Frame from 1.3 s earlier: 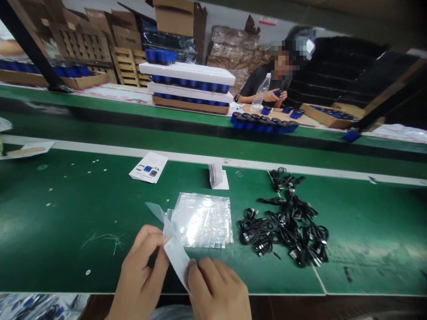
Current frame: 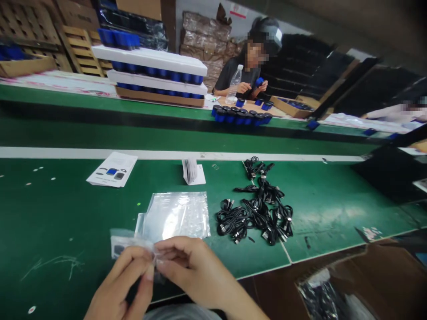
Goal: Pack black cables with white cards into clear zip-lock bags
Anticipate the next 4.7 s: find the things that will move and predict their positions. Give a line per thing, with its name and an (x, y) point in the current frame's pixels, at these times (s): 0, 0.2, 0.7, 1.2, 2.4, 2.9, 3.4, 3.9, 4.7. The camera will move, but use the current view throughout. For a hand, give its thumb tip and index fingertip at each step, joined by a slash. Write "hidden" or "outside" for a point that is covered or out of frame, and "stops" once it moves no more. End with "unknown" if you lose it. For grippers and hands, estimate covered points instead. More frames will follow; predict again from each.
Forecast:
clear zip-lock bag: (135, 250) (143, 245) (142, 241) (136, 242) (135, 252) (139, 244) (147, 247) (158, 257) (165, 278)
white printed card: (130, 246) (135, 242) (134, 240) (131, 240) (131, 254) (135, 241) (141, 241) (154, 254) (165, 282)
coiled black USB cable: (227, 208) (227, 208) (238, 206) (173, 259) (176, 260) (166, 263) (157, 276) (163, 263) (162, 281)
left hand: (153, 271)/(158, 274) (157, 253)/(157, 264) (162, 247)/(159, 266) (149, 250)/(152, 263) (149, 258)/(153, 270) (148, 272)/(155, 280) (146, 278)/(155, 285) (156, 289)/(163, 312) (159, 255)/(167, 259)
right hand: (164, 264)/(148, 260) (238, 220)/(224, 205) (235, 210)/(230, 203) (163, 259)/(163, 258) (167, 264)/(166, 262) (167, 273)/(157, 271) (167, 307)/(153, 271) (174, 263)/(181, 254) (179, 249)/(182, 264)

